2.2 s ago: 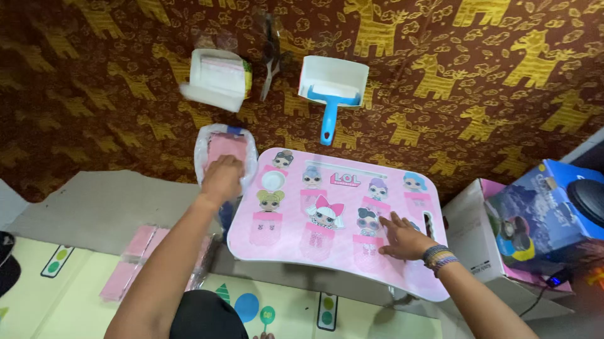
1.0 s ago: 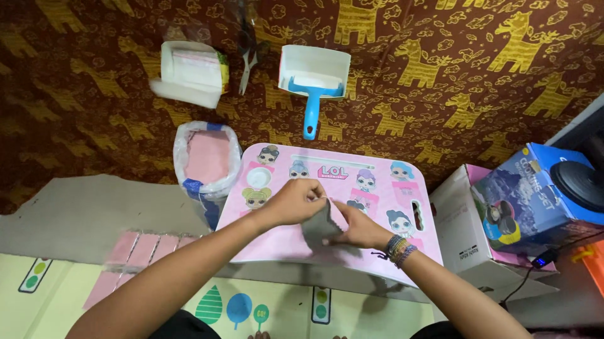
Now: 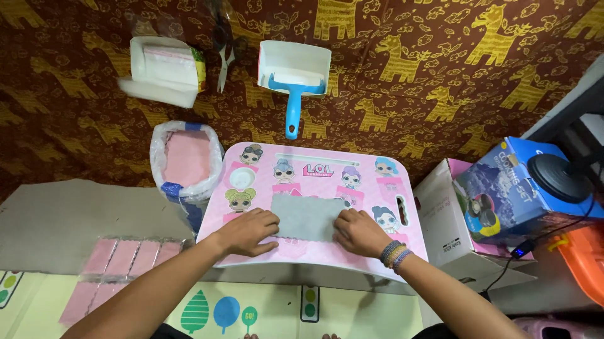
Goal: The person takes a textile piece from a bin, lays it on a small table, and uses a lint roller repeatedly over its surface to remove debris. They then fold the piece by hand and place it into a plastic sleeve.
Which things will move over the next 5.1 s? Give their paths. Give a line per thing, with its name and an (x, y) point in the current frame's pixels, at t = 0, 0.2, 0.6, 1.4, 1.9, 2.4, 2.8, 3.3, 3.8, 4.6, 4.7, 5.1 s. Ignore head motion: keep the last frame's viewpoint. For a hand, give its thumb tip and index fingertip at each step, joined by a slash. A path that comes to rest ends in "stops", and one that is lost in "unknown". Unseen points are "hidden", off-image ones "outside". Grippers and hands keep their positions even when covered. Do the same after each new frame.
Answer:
pink and gray cloth with zigzag edges: (308, 218) (308, 204) stops
blue-handled lint roller: (295, 95) (295, 95) (295, 95) (295, 95) (301, 93) (346, 168) (342, 224) (326, 183) (334, 215) (310, 185) (311, 190) (316, 215)
left hand: (274, 247)/(273, 234) (275, 246)/(281, 224) (277, 249)/(283, 223) (277, 258)/(283, 236) (275, 258)/(281, 239) (276, 252)/(280, 232) (273, 251)/(276, 232) (272, 248)/(276, 228) (272, 249)/(276, 229) (270, 251)/(277, 228) (270, 251)/(277, 225) (270, 253)/(281, 224)
right hand: (336, 237)/(338, 227) (341, 230)/(340, 207) (343, 229)/(341, 205) (319, 106)/(297, 119) (300, 112)/(293, 112) (351, 204)/(358, 175) (349, 244)/(354, 225) (332, 200)/(333, 184) (342, 233)/(344, 217) (318, 206)/(319, 189) (320, 212)/(321, 194) (326, 233)/(327, 217)

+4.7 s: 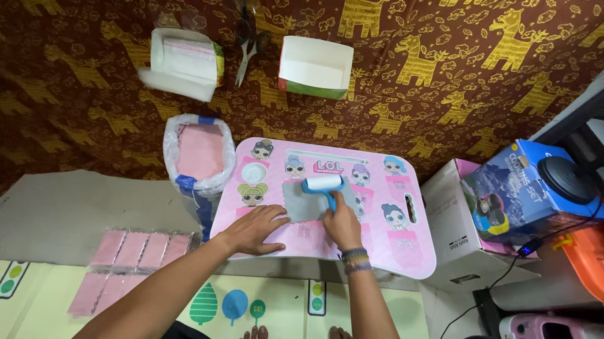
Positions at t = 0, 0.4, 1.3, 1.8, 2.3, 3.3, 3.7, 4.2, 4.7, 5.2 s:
blue-handled lint roller: (325, 188) (332, 214) (310, 202) (302, 203) (296, 191) (324, 212) (311, 182) (327, 222) (328, 192) (328, 193)
left hand: (281, 249)/(288, 223) (282, 251)/(292, 223) (279, 251)/(289, 223) (271, 226)/(268, 198) (271, 225)/(267, 198) (271, 225)/(267, 198) (270, 225)/(266, 198) (270, 226)/(266, 198) (283, 249)/(294, 220) (282, 255)/(292, 221)
right hand: (331, 210)/(332, 193) (339, 232)/(340, 216) (314, 226)/(317, 207) (307, 219)/(308, 204) (301, 211)/(301, 194) (329, 227)/(332, 213) (315, 200)/(318, 182) (336, 238)/(338, 222) (334, 207)/(336, 193) (331, 212)/(336, 195)

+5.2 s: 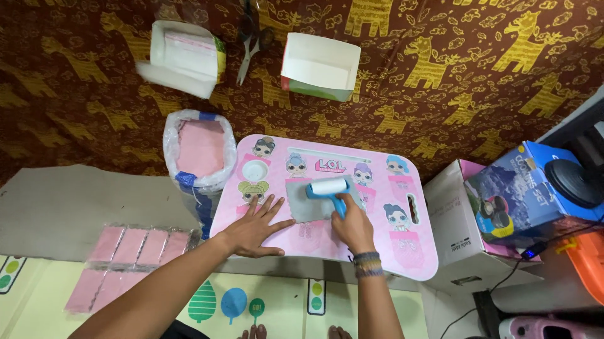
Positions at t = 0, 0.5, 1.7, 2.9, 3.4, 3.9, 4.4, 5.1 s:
blue-handled lint roller: (331, 193) (351, 214) (364, 212) (365, 220) (344, 205) (334, 181) (343, 223) (316, 183)
left hand: (283, 255)/(294, 220) (276, 267)/(294, 220) (275, 264)/(294, 220) stops
right hand: (335, 213)/(339, 196) (358, 228)/(360, 214) (372, 225)/(373, 211) (372, 235)/(375, 221) (352, 219)/(354, 204) (337, 202)/(340, 184) (346, 237)/(352, 223) (321, 202)/(323, 185)

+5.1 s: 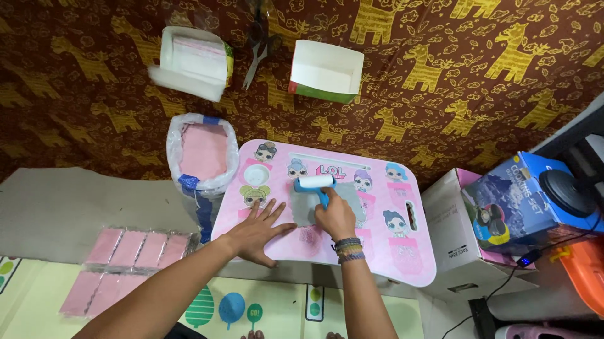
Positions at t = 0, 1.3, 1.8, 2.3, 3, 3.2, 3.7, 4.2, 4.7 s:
blue-handled lint roller: (317, 187) (304, 190) (307, 204) (314, 231) (299, 185) (302, 194) (313, 233) (335, 225) (320, 187)
left hand: (271, 268)/(295, 224) (287, 239)/(274, 187) (281, 213)/(270, 184) (281, 226)/(276, 194) (275, 228)/(271, 199) (275, 228)/(271, 199) (275, 230)/(274, 202) (289, 248)/(299, 221) (289, 249)/(298, 226)
right hand: (322, 206)/(324, 190) (306, 207)/(309, 191) (308, 225)/(312, 206) (319, 249)/(321, 230) (303, 204)/(305, 187) (305, 213)/(307, 195) (319, 251)/(321, 232) (343, 242)/(344, 226) (325, 206)/(327, 190)

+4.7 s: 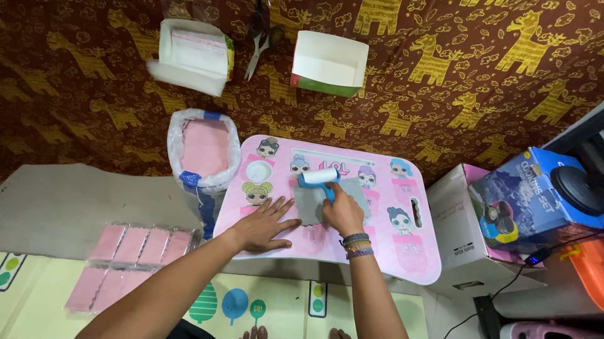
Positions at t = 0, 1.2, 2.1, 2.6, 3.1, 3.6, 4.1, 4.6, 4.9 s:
blue-handled lint roller: (322, 183) (336, 181) (368, 224) (355, 187) (356, 186) (367, 224) (370, 234) (392, 164) (362, 73)
left hand: (291, 245)/(300, 221) (286, 263)/(302, 233) (283, 264)/(302, 235) (284, 263)/(303, 233) (285, 263)/(303, 234) (285, 262)/(302, 229) (285, 269)/(299, 219) (285, 266)/(298, 216) (279, 257)/(296, 215)
right hand: (327, 201)/(329, 185) (342, 199)/(344, 182) (374, 235)/(378, 223) (362, 201)/(365, 187) (360, 204)/(364, 187) (370, 235)/(376, 224) (372, 244)/(364, 245) (394, 171)/(384, 175) (352, 105)/(346, 94)

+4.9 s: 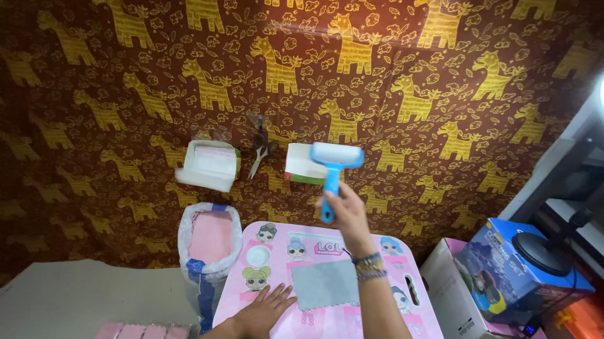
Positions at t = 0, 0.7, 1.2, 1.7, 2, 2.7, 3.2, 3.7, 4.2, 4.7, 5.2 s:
pink and gray cloth with zigzag edges: (327, 284) (327, 284) (322, 290) (336, 316) (336, 314) (325, 310) (322, 308) stops
blue-handled lint roller: (333, 170) (309, 183) stops
left hand: outside/(293, 297) outside/(293, 298) (288, 314)/(289, 284) outside/(315, 316) outside/(322, 327) (308, 312)/(298, 315) (307, 312)/(300, 306) (304, 309)/(296, 308) (303, 308)/(295, 307) (303, 308)/(295, 308) (302, 304)/(292, 300)
right hand: (328, 193)/(324, 186) (324, 193)/(310, 198) outside/(301, 296) outside outside (343, 313)/(342, 295) (343, 319)/(338, 309) (341, 315)/(338, 303) stops

